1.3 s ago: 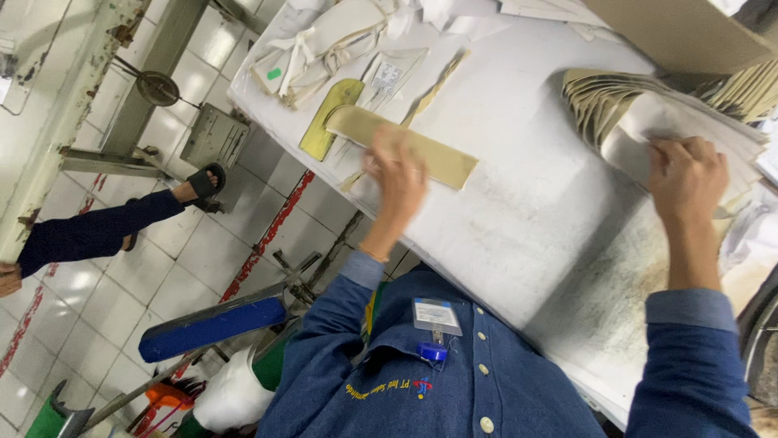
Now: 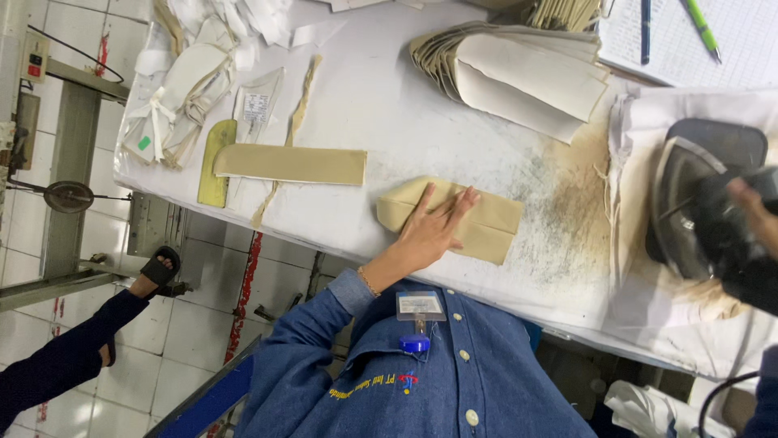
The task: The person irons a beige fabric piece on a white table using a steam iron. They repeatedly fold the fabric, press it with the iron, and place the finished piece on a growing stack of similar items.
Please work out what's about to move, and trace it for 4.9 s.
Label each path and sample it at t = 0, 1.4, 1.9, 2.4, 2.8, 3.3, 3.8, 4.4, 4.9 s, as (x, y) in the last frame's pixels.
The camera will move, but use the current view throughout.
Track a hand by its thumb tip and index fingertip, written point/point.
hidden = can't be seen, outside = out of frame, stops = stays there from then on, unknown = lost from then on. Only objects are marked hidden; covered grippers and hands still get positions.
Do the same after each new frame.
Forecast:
black steam iron: (717, 225) (569, 244) (530, 272) (472, 214) (463, 201) (467, 213) (500, 234) (665, 235) hidden
beige fabric piece: (452, 220) (445, 224) (454, 214) (424, 214) (424, 214) (424, 214) (424, 214) (439, 215) (454, 217)
left hand: (465, 249)/(478, 200) (436, 195)/(433, 177) (453, 194)/(444, 186) (411, 147)/(405, 129) (339, 173)/(336, 164) (353, 197)/(351, 188) (364, 201)/(362, 192) (396, 199)/(381, 189) (407, 197)/(402, 191)
right hand: (741, 204)/(720, 193) (570, 242)/(578, 213) (525, 294)/(519, 251) (459, 226)/(450, 181) (450, 207)/(432, 173) (463, 228)/(442, 194) (492, 254)/(479, 212) (649, 219)/(651, 195) unknown

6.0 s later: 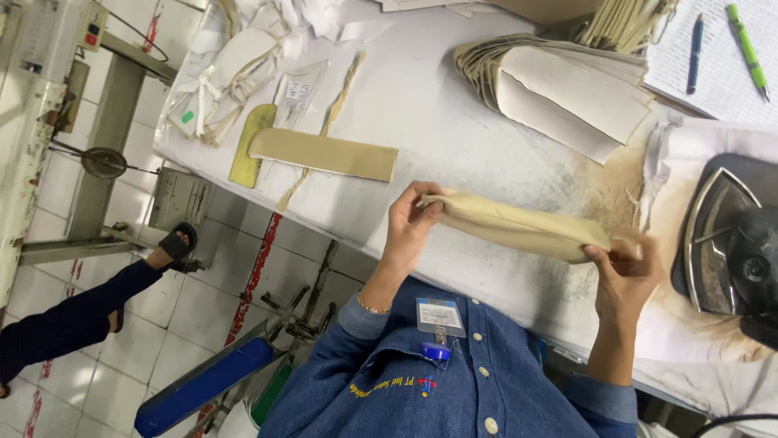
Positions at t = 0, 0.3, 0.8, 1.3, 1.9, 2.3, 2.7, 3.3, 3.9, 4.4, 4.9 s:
black steam iron: (742, 249) (742, 249) (742, 249) (742, 249) (762, 256) (610, 269) (521, 213) (472, 215) (604, 288) (516, 230) (475, 220)
beige fabric piece: (517, 225) (481, 226) (473, 221) (460, 217) (475, 220) (462, 216) (430, 195) (430, 195) (481, 223) (429, 196) (448, 205)
left hand: (442, 210)/(438, 195) (427, 193)/(417, 186) (429, 219)/(449, 202) (482, 259)/(501, 241) (493, 279)/(520, 257) (482, 264)/(506, 248) (415, 212)/(412, 197) (381, 211)/(377, 200) (422, 210)/(429, 202) (401, 212)/(400, 201) (378, 217)/(375, 208)
right hand: (586, 252)/(620, 235) (542, 248)/(551, 246) (497, 276)/(501, 239) (528, 261)/(531, 240) outside (586, 290)/(621, 278) (478, 217)/(512, 191) (427, 234)/(449, 194) (587, 301)/(615, 271) (489, 241)/(509, 208) (446, 237)/(452, 194)

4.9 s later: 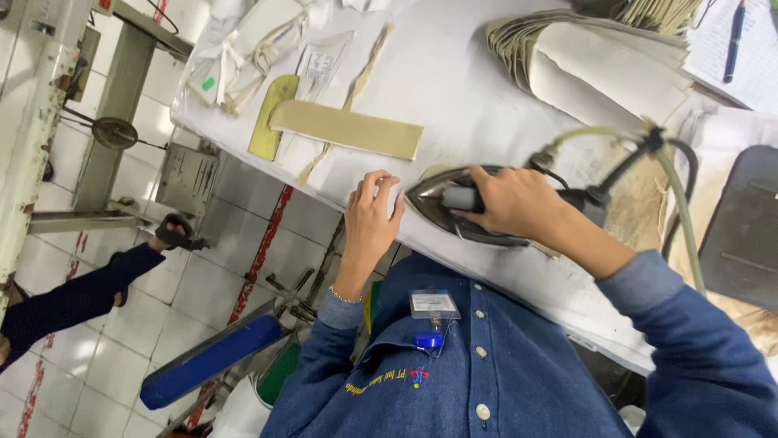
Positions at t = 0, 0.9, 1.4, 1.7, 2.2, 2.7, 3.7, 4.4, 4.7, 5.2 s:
black steam iron: (498, 207) (737, 303) outside (760, 260) (760, 260) (760, 260) (760, 260) outside (644, 271) (580, 234)
beige fabric piece: (470, 191) (505, 210) (505, 208) (505, 214) (351, 138) (353, 131) (344, 124) stops
beige fabric piece: (605, 79) (605, 79) (605, 79) (605, 79) (605, 79) (605, 79) (485, 222) (484, 189) (497, 201) (496, 180)
left hand: (399, 200)/(397, 190) (443, 187)/(446, 173) (448, 185)/(450, 166) (449, 185)/(448, 175) (289, 124)/(286, 120) (293, 112)/(276, 106) (489, 229)/(510, 216) (502, 228)/(528, 177) (502, 240)/(544, 198) (464, 177)/(450, 137)
right hand: (469, 222)/(477, 179) (730, 261)/(757, 276) outside (594, 241)/(613, 218) (420, 156)/(428, 152) (434, 135)/(446, 128) (529, 226)/(526, 215) outside (644, 287)/(674, 257) (543, 238)/(576, 215)

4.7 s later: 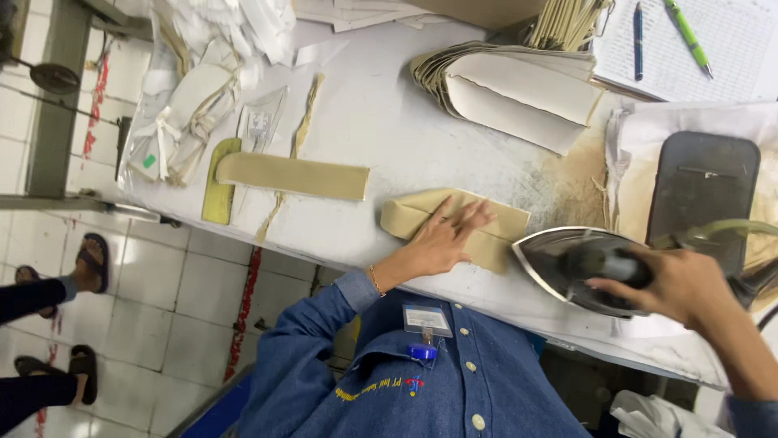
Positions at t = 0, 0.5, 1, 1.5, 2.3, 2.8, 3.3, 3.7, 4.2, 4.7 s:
black steam iron: (602, 270) (534, 249) (495, 236) (719, 247) (717, 230) (717, 230) (717, 230) (717, 230) (717, 230) (733, 232)
beige fabric piece: (456, 226) (447, 210) (447, 210) (467, 226) (504, 247) (482, 240) (455, 238) (457, 238) (449, 238) (450, 239)
left hand: (468, 263)/(496, 219) (415, 215)/(395, 181) (389, 212)/(392, 203) (412, 222)/(399, 216) (423, 226)/(427, 216) (413, 234)/(412, 231) (404, 228)/(420, 210) (411, 239)/(427, 227) (456, 261)/(479, 248) (477, 287)/(497, 265)
right hand: (600, 291)/(623, 255) (498, 262)/(525, 234) (485, 245)/(495, 216) (706, 232)/(748, 234) (565, 255)/(567, 263) (544, 260)/(556, 252) (507, 251)/(517, 251) (509, 251)/(518, 235) (528, 269)/(520, 257) (753, 189)/(748, 235)

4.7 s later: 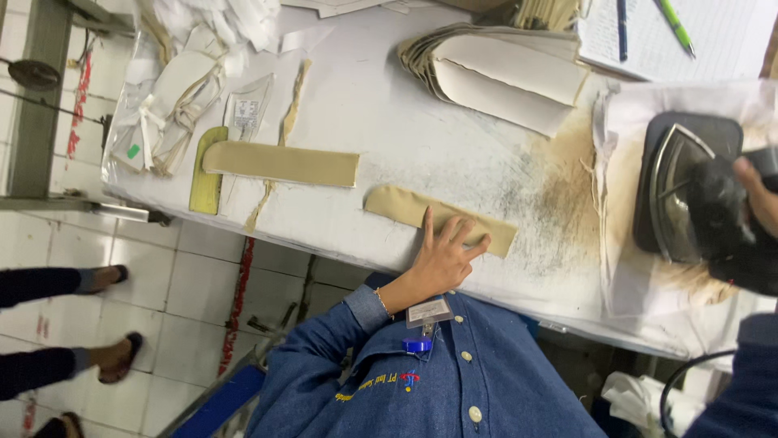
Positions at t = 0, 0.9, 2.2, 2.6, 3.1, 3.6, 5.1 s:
black steam iron: (717, 204) (485, 206) (624, 264) (713, 207) (668, 204) (668, 204) (708, 206)
beige fabric piece: (440, 219) (396, 198) (450, 218) (447, 217) (386, 208) (283, 164) (282, 164)
beige fabric piece: (508, 80) (508, 80) (508, 80) (508, 80) (508, 80) (508, 80) (440, 224)
left hand: (468, 267)/(487, 243) (373, 222)/(375, 196) (386, 217)/(384, 201) (387, 204)/(379, 187) (323, 196)/(322, 191) (215, 155)/(201, 149) (442, 217)/(464, 194)
right hand: (735, 160)/(731, 206) (440, 212)/(469, 184) (632, 248)/(641, 218) (704, 173)/(728, 205) (437, 221)/(440, 214) (351, 167)/(361, 166) (725, 156)/(767, 148)

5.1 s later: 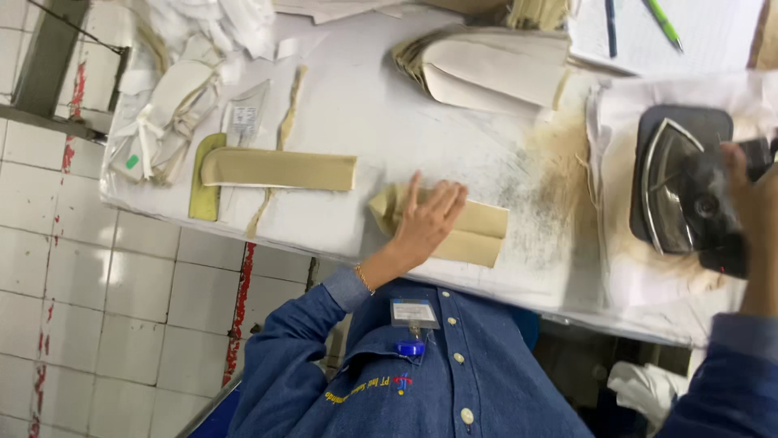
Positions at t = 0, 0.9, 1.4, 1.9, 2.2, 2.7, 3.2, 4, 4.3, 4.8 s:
black steam iron: (705, 197) (527, 225) (478, 218) (553, 236) (490, 223) (507, 255) (700, 203) (682, 202) stops
beige fabric piece: (442, 225) (428, 209) (428, 209) (428, 209) (428, 209) (428, 209) (456, 226) (461, 252) (417, 278) (470, 252)
left hand: (444, 218)/(464, 195) (415, 221)/(390, 185) (382, 214)/(359, 191) (386, 213)/(376, 194) (382, 209)/(369, 190) (374, 220)/(364, 203) (403, 216)/(388, 207) (404, 226)/(395, 219) (360, 237)/(366, 236) (377, 234)/(381, 213)
right hand: (719, 147)/(760, 137) (494, 240)/(505, 207) (443, 238)/(450, 207) (536, 242)/(548, 213) (473, 240)/(461, 202) (494, 283)/(472, 243) (692, 174)/(716, 190) (495, 261)/(509, 209) (464, 283)/(463, 273) (541, 241)/(537, 234)

